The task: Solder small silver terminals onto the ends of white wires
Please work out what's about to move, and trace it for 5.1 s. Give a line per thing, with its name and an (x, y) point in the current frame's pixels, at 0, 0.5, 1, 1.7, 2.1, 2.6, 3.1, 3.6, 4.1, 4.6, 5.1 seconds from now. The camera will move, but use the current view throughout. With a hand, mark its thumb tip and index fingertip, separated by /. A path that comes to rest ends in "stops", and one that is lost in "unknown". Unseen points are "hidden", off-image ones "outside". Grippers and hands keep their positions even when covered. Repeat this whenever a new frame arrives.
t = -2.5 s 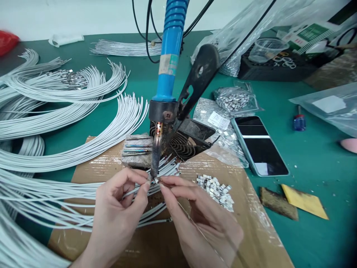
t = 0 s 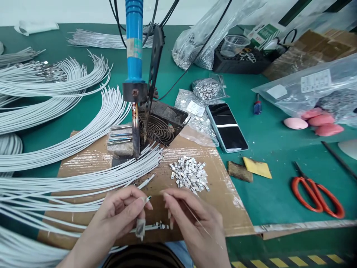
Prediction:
white wire: (131, 208) (128, 205) (131, 210) (125, 205) (122, 203) (125, 203) (126, 200) (124, 200) (126, 201) (128, 199) (130, 200)
thin solder wire: (196, 219) (184, 214) (185, 214) (175, 224) (197, 211) (194, 213) (170, 232) (178, 218) (184, 205) (181, 205) (183, 216)
small silver terminal: (163, 194) (149, 198) (150, 206) (147, 198) (163, 195) (157, 195) (148, 186) (157, 195) (150, 197) (147, 196) (147, 198)
left hand: (151, 194)/(150, 211) (150, 193)/(142, 212) (153, 198)/(143, 218) (149, 192)/(143, 203) (148, 195)/(143, 199) (148, 195)/(142, 198) (146, 190)/(143, 191) (145, 190)/(140, 193) (148, 191)/(141, 196) (146, 192)/(144, 199) (150, 191)/(143, 198)
right hand: (166, 194)/(161, 195) (150, 198)/(143, 198) (149, 204)/(147, 214) (149, 202)/(142, 204) (163, 191)/(158, 192) (158, 191)/(155, 194) (158, 201)/(148, 184) (163, 199)/(157, 180) (152, 189)/(147, 189) (150, 190)/(144, 191) (148, 191)/(143, 195)

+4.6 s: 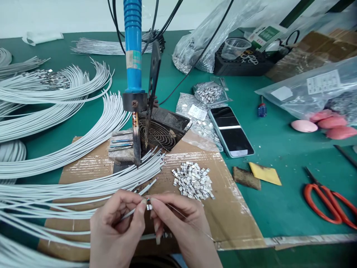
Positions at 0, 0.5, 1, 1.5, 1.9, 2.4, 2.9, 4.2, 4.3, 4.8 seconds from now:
thin solder wire: (184, 217) (186, 229) (190, 227) (190, 228) (190, 227) (184, 238) (196, 221) (199, 226) (199, 222) (196, 219)
left hand: (148, 201)/(146, 208) (151, 201)/(144, 208) (146, 199)/(141, 206) (149, 202)/(142, 208) (151, 202)/(144, 210) (149, 204)/(143, 208) (153, 212)/(145, 217) (152, 211)/(146, 218) (152, 210)/(148, 218) (151, 206)/(149, 215)
right hand: (151, 200)/(146, 201) (150, 201)/(144, 205) (151, 203)/(148, 201) (154, 203)/(151, 200) (152, 204)/(149, 201) (160, 207)/(151, 201) (156, 200)/(154, 205) (155, 205)/(150, 202) (156, 202)/(151, 199) (154, 199)/(151, 201)

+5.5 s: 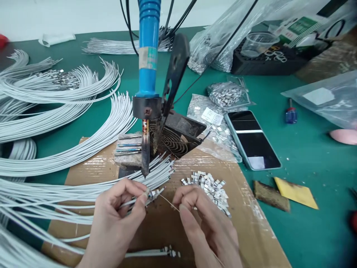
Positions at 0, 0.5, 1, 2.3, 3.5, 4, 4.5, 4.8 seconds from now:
white wire: (128, 203) (125, 194) (124, 192) (123, 188) stops
thin solder wire: (176, 208) (186, 217) (184, 214) (186, 216) stops
small silver terminal: (152, 194) (150, 184) (149, 181) stops
left hand: (149, 195)/(145, 203) (141, 183)/(141, 194) (141, 183)/(139, 191) (140, 177)/(138, 185) (142, 179)/(140, 186) stops
right hand: (185, 198)/(184, 221) (168, 191)/(173, 209) (166, 188)/(171, 208) (164, 185)/(168, 203) (163, 188)/(166, 205) (162, 187)/(165, 205) stops

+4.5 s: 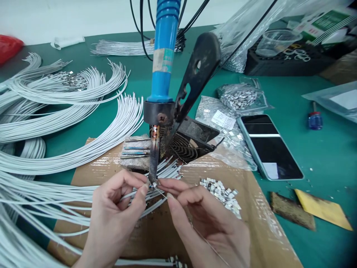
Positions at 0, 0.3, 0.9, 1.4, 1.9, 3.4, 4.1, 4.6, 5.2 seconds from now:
white wire: (129, 195) (129, 194) (129, 196) (129, 196) (129, 195) (136, 238) (167, 242) stops
white wire: hidden hidden hidden hidden hidden hidden (144, 214) (145, 230) (147, 259)
thin solder wire: (197, 232) (198, 231) (197, 233) (198, 233) (198, 234) (214, 254) outside outside outside
small silver terminal: (155, 185) (154, 184) (155, 185) (155, 185) (156, 185) (169, 222) (178, 228) stops
small silver terminal: hidden hidden hidden hidden hidden hidden hidden (223, 230) (179, 244)
left hand: (146, 187)/(145, 194) (147, 186)/(145, 193) (149, 186)/(145, 194) (150, 185)/(148, 194) (149, 186)/(147, 193) (156, 219)/(157, 235) (118, 224)/(130, 219) unknown
right hand: (169, 194)/(173, 215) (168, 193)/(172, 213) (167, 193)/(171, 214) (168, 193)/(170, 211) (168, 194)/(170, 212) (244, 204)/(226, 206) (266, 232)/(233, 229) (229, 238)/(224, 233) (181, 240)/(176, 246)

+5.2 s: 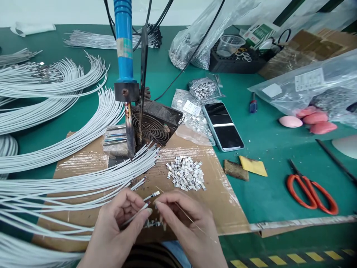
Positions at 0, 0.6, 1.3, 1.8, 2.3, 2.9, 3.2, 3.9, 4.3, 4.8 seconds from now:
white wire: (131, 220) (130, 220) (129, 223) (131, 218) (123, 213) (123, 213) (124, 213) (124, 210) (124, 201) (119, 187)
thin solder wire: (187, 216) (185, 215) (188, 223) (177, 213) (188, 215) (189, 212) (186, 210) (183, 208) (169, 186) (174, 199)
small silver terminal: (156, 204) (151, 209) (152, 215) (151, 203) (153, 197) (151, 194) (147, 197) (146, 198) (148, 188) (141, 173)
left hand: (156, 206)/(146, 213) (153, 208)/(145, 224) (145, 210)/(143, 229) (146, 200)/(145, 215) (151, 191)/(139, 205) (152, 192)/(140, 204) (148, 197)/(140, 204) (149, 200)/(140, 205) (146, 192)/(138, 199) (136, 176)/(133, 182)
right hand: (157, 201)/(154, 206) (149, 207)/(144, 208) (150, 215)/(145, 221) (149, 202)/(146, 208) (154, 196)/(150, 198) (153, 190)/(150, 195) (150, 190)/(146, 190) (148, 193)/(143, 190) (172, 181)/(155, 173) (158, 177)/(159, 189)

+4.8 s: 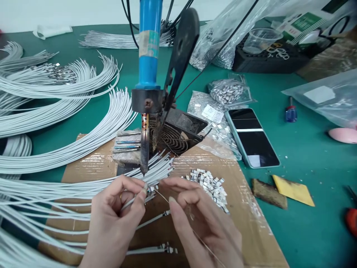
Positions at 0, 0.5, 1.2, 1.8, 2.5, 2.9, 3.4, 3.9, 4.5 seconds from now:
white wire: (128, 204) (124, 192) stops
thin solder wire: (195, 232) (183, 217) (183, 215) (183, 216) (184, 216) (184, 217) (185, 218) (185, 221) (185, 221)
small silver terminal: (152, 188) (146, 176) stops
left hand: (147, 191)/(144, 200) (139, 178)/(138, 186) (138, 174)/(137, 183) (138, 174)/(137, 184) (137, 173)/(137, 183) (137, 174)/(137, 183) (140, 176)/(138, 184) stops
right hand: (174, 198)/(175, 216) (163, 188)/(164, 203) (163, 186)/(164, 202) (162, 186)/(164, 202) (161, 185)/(163, 202) (160, 184)/(162, 201) (159, 183)/(160, 201) (157, 184)/(160, 201) (156, 185)/(157, 198)

